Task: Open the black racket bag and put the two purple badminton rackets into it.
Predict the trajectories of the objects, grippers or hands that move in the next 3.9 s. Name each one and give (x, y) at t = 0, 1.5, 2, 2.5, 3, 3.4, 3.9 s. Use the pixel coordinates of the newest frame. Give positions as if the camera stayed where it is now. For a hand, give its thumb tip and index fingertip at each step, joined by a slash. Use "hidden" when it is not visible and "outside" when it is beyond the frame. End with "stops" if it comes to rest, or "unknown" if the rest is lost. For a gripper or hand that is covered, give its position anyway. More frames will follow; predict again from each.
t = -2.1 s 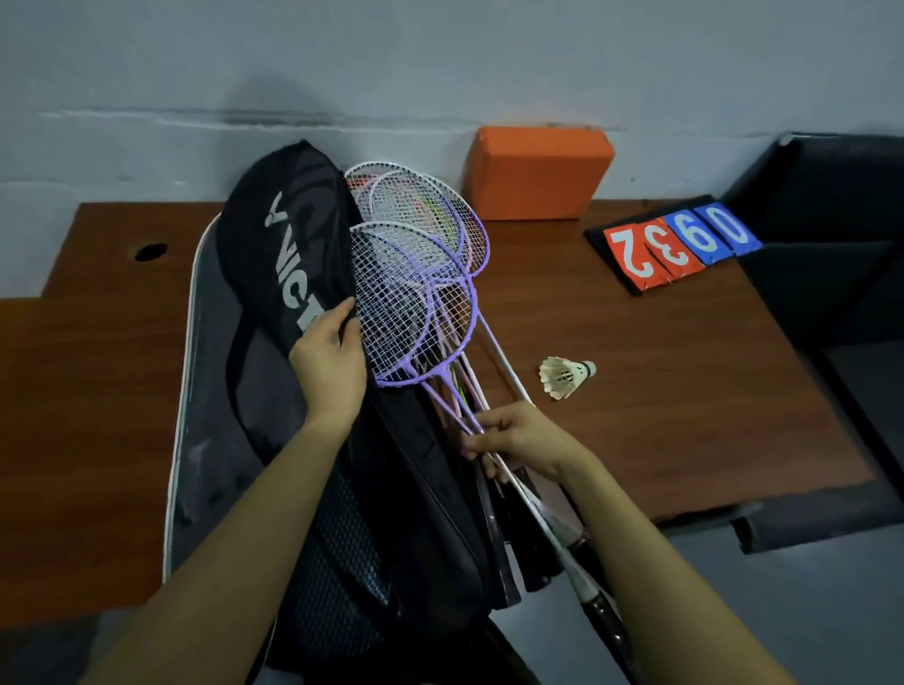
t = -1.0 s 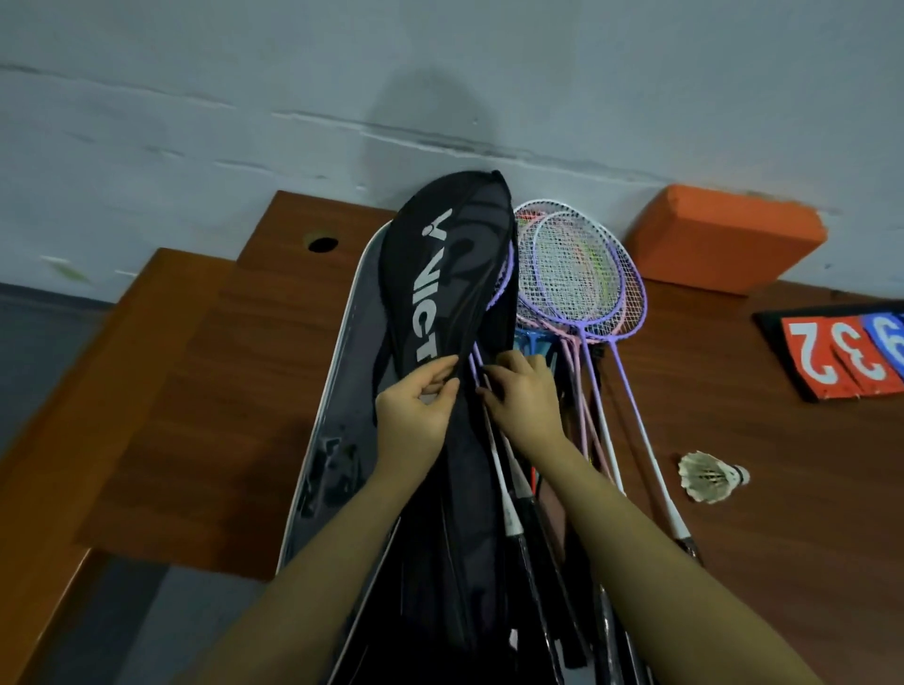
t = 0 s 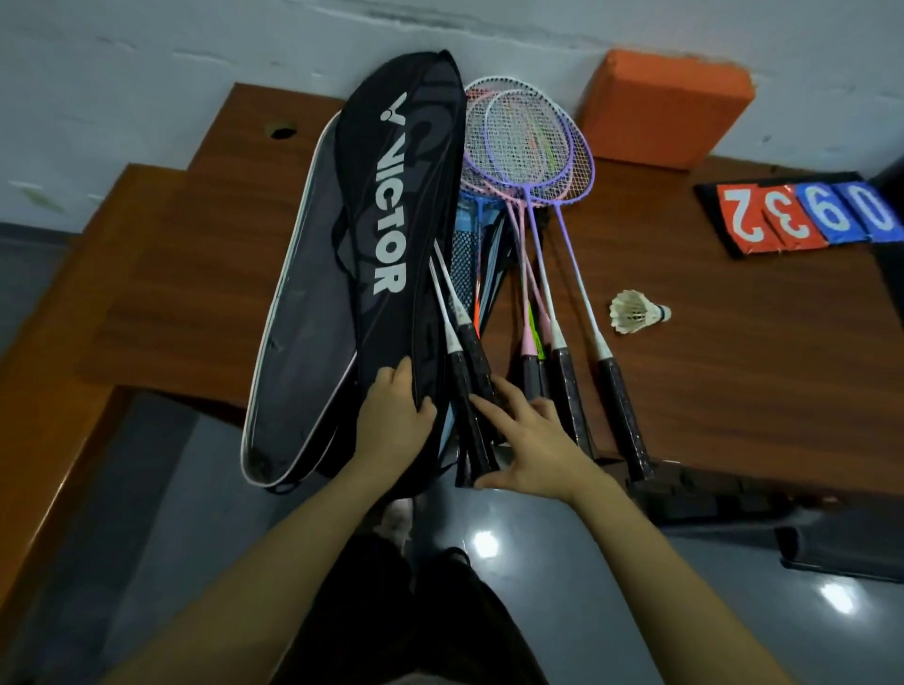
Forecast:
black Victor racket bag: (403, 261) (391, 277) (436, 283) (444, 256) (428, 232) (389, 210) (369, 245)
pair of purple badminton rackets: (441, 275) (451, 245) stops
left hand: (429, 394)/(412, 358) (402, 342)/(392, 307) (469, 365)/(477, 329) (466, 308)/(468, 275) (448, 179)/(447, 158) (407, 140)/(388, 125) (346, 196)/(337, 169)
right hand: (472, 484)/(473, 390) (456, 400)/(467, 368) (521, 401)/(512, 380) (508, 344)/(517, 324) (467, 192)/(481, 181) (401, 191)/(403, 175) (404, 206)/(415, 180)

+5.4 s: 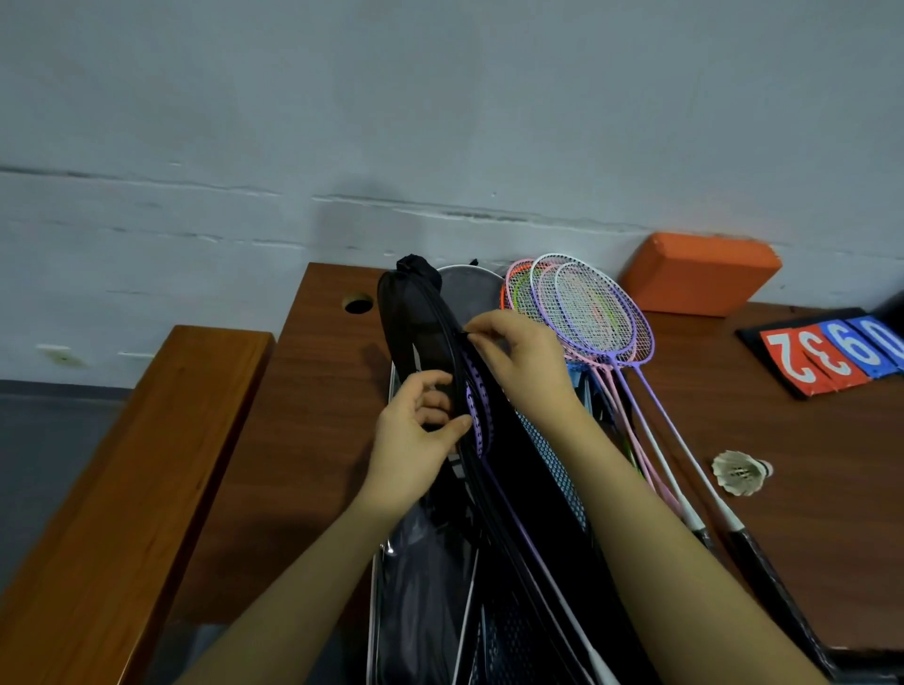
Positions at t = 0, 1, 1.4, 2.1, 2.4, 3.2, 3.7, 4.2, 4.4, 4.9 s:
black Victor racket bag: (487, 487) (506, 471) (519, 473) (528, 470) (523, 447) (535, 452) (517, 458) (485, 426) (480, 437) (514, 435)
left hand: (470, 415)/(455, 374) (445, 315)/(448, 303) (495, 370)/(515, 342) (512, 389)/(503, 371) (505, 360)/(506, 339) (552, 403)/(552, 400) (572, 476)/(586, 460) (533, 439)/(535, 431) (579, 518)/(588, 505) (597, 493)/(600, 486)
right hand: (475, 332)/(466, 328) (522, 400)/(514, 398) (552, 430)/(544, 428) (569, 445)/(561, 441) (596, 456)/(588, 453) (648, 516)/(641, 511) (615, 490)/(610, 485) (643, 555)/(640, 555) (630, 562)/(623, 562) (696, 580)/(688, 575)

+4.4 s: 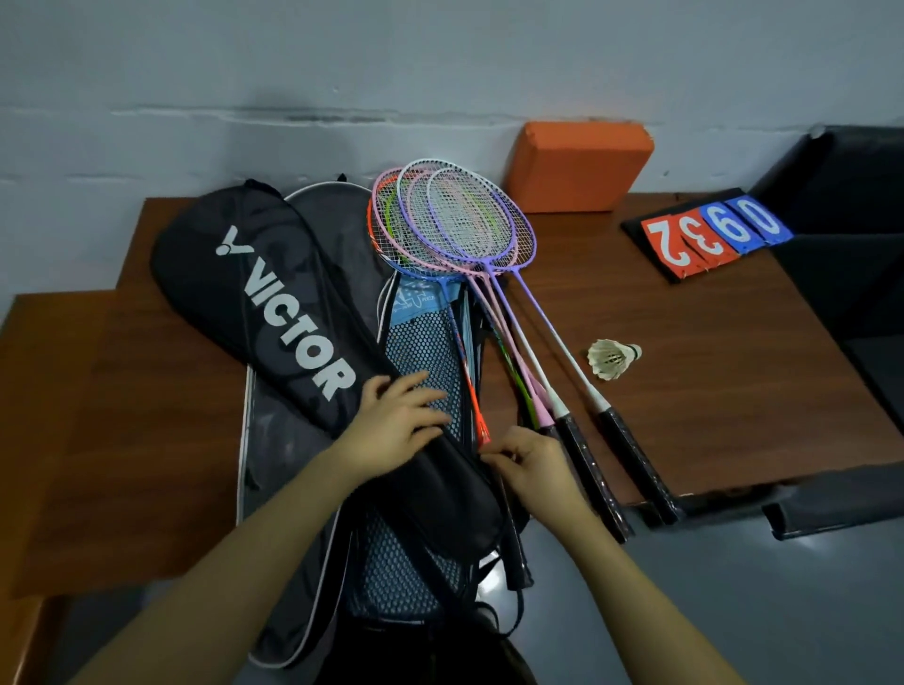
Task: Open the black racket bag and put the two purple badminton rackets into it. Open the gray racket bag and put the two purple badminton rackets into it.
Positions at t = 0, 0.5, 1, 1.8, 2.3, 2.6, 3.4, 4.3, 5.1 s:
black Victor racket bag: (328, 360) (344, 349) (330, 352) (310, 367) (307, 391) (279, 371) (155, 409) (166, 401) (159, 420)
gray racket bag with clear front: (290, 417) (290, 417) (290, 417) (290, 417) (290, 417) (290, 417) (290, 417) (290, 417) (311, 388)
left hand: (440, 423)/(452, 410) (450, 396)/(455, 390) (418, 420)/(404, 383) (337, 422)/(293, 391) (297, 433)/(258, 405) (231, 406)/(218, 371) (106, 481)/(93, 448) (185, 448)/(180, 414) (280, 389)/(257, 350)
right hand: (488, 455)/(480, 457) (540, 461)/(531, 457) (502, 479)/(494, 469) (379, 402)/(373, 360) (362, 412)/(360, 379) (324, 402)/(332, 366) (176, 482)/(183, 433) (223, 461)/(225, 445) (349, 398)/(378, 364)

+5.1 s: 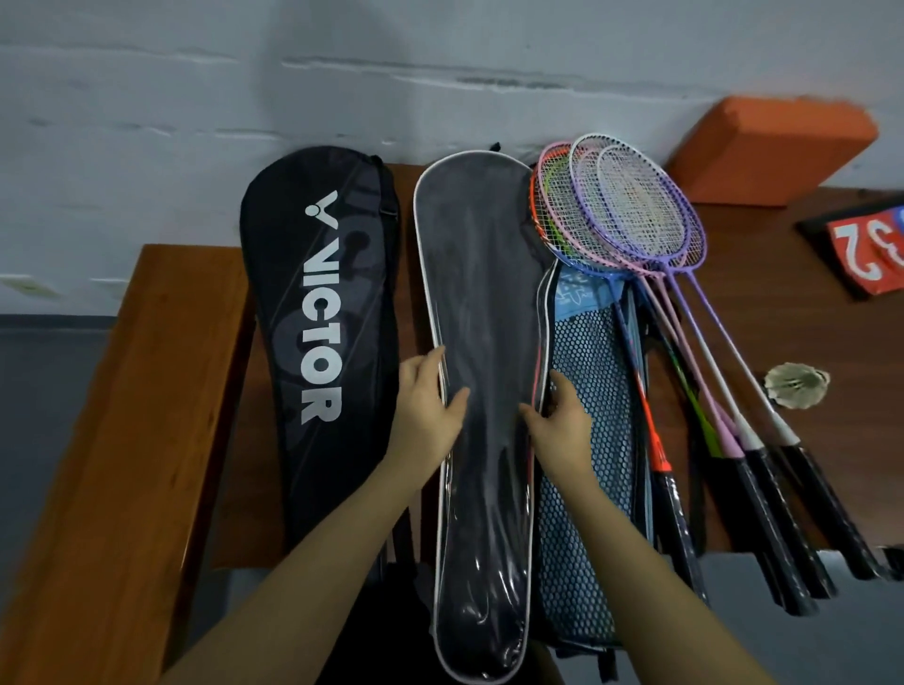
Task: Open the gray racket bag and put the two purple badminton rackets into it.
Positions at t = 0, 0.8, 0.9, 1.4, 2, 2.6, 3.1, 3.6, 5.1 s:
gray racket bag with clear front: (487, 388) (388, 425) (372, 443) (358, 490) (407, 485) (436, 531) (645, 430) (792, 394) (759, 356)
pair of purple badminton rackets: (710, 328) (710, 328) (710, 328) (710, 328) (710, 328) (710, 328) (710, 328) (701, 316) (691, 329)
left hand: (462, 389)/(437, 343) (362, 389)/(340, 346) (356, 403)/(336, 362) (425, 311)/(413, 275) (415, 367)/(408, 317) (439, 425)/(411, 350) (551, 349)/(548, 298) (630, 339)/(614, 298) (621, 324)/(608, 287)
right hand: (522, 403)/(550, 367) (463, 382)/(477, 338) (458, 384)/(473, 341) (431, 398)/(453, 368) (497, 396)/(519, 356) (504, 390)/(508, 352) (623, 330)/(624, 297) (709, 337)/(712, 315) (714, 347)/(706, 332)

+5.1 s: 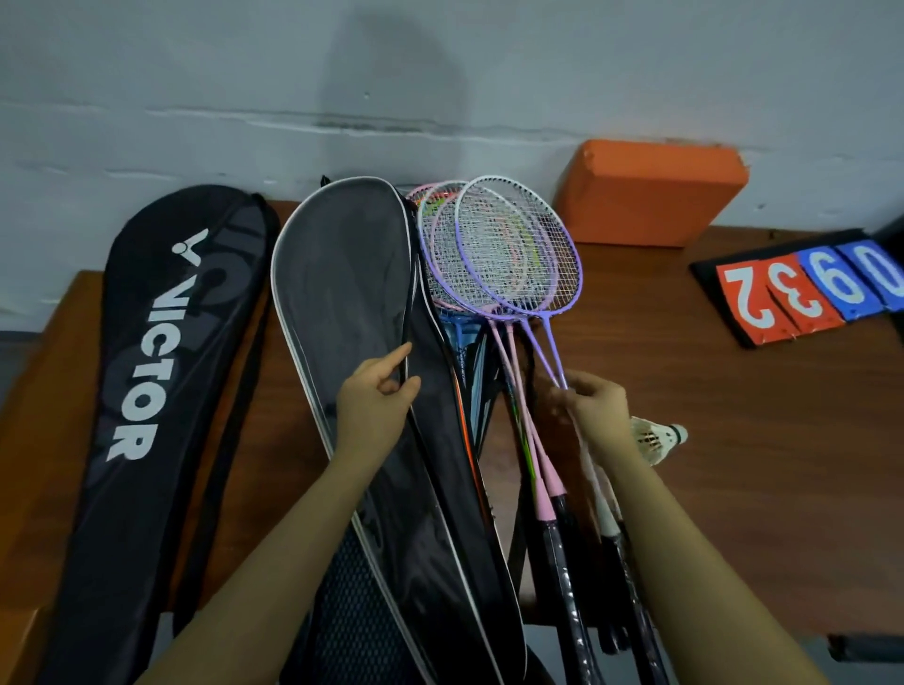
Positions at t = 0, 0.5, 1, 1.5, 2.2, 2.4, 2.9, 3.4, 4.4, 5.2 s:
gray racket bag with clear front: (403, 431) (395, 433) (411, 435) (429, 406) (429, 425) (415, 415) (410, 431) (422, 451) (425, 515) (427, 541)
pair of purple badminton rackets: (558, 374) (551, 377) (580, 404) (553, 470) (464, 384) (457, 378) (464, 400) (459, 412) (423, 401) (421, 406)
left hand: (413, 375)/(404, 337) (405, 375)/(393, 336) (423, 358)/(411, 321) (455, 345)/(443, 307) (408, 368)/(409, 326) (401, 366)/(405, 327) (465, 397)/(445, 337) (521, 614)/(475, 531) (486, 626)/(470, 575) (483, 629)/(476, 602)
right hand: (552, 398)/(547, 382) (543, 385)/(526, 381) (572, 430)/(566, 419) (567, 503)/(554, 492) (461, 403)/(459, 366) (458, 403)/(457, 380) (497, 443)/(497, 424) (554, 652)/(551, 578) outside/(529, 625) outside/(535, 640)

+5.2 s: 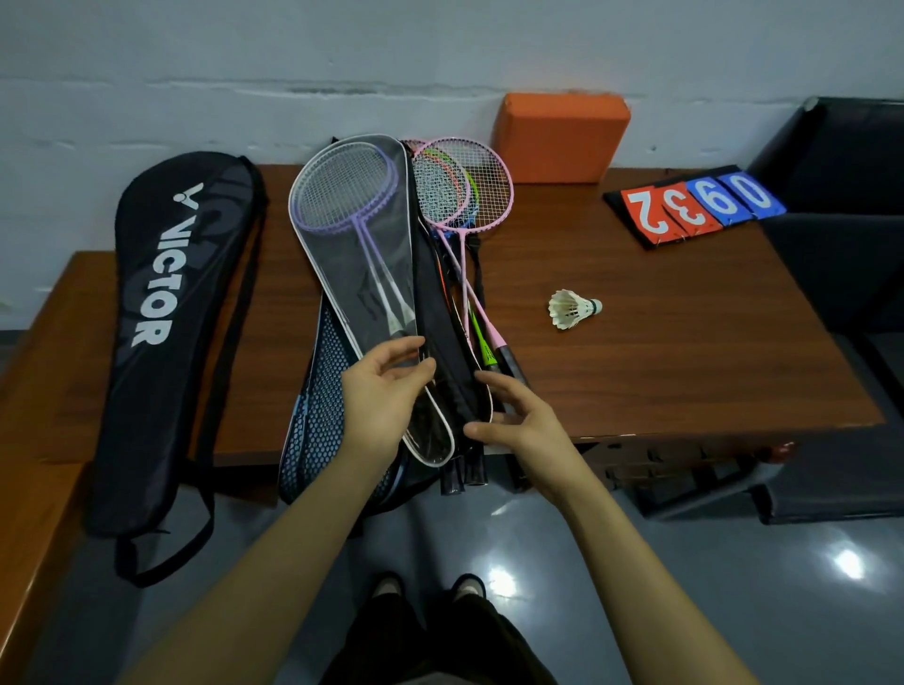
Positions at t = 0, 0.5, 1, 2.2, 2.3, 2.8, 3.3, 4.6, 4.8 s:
gray racket bag with clear front: (388, 297) (397, 298) (420, 305) (376, 259) (375, 254) (377, 268) (365, 282) (360, 284) (358, 288)
left hand: (433, 363)/(425, 337) (449, 371)/(446, 345) (479, 410)/(484, 372) (402, 189)/(388, 184) (404, 182)/(383, 181) (365, 212)/(352, 182) (354, 212)/(326, 190) (355, 214)/(337, 173) (352, 195)/(362, 164)
right hand: (465, 429)/(470, 374) (478, 424)/(478, 383) (518, 410)/(519, 377) (412, 229)/(415, 212) (403, 226)/(405, 209) (396, 220)/(401, 208) (390, 242)/(383, 228) (376, 198)/(372, 198) (378, 201)/(372, 199)

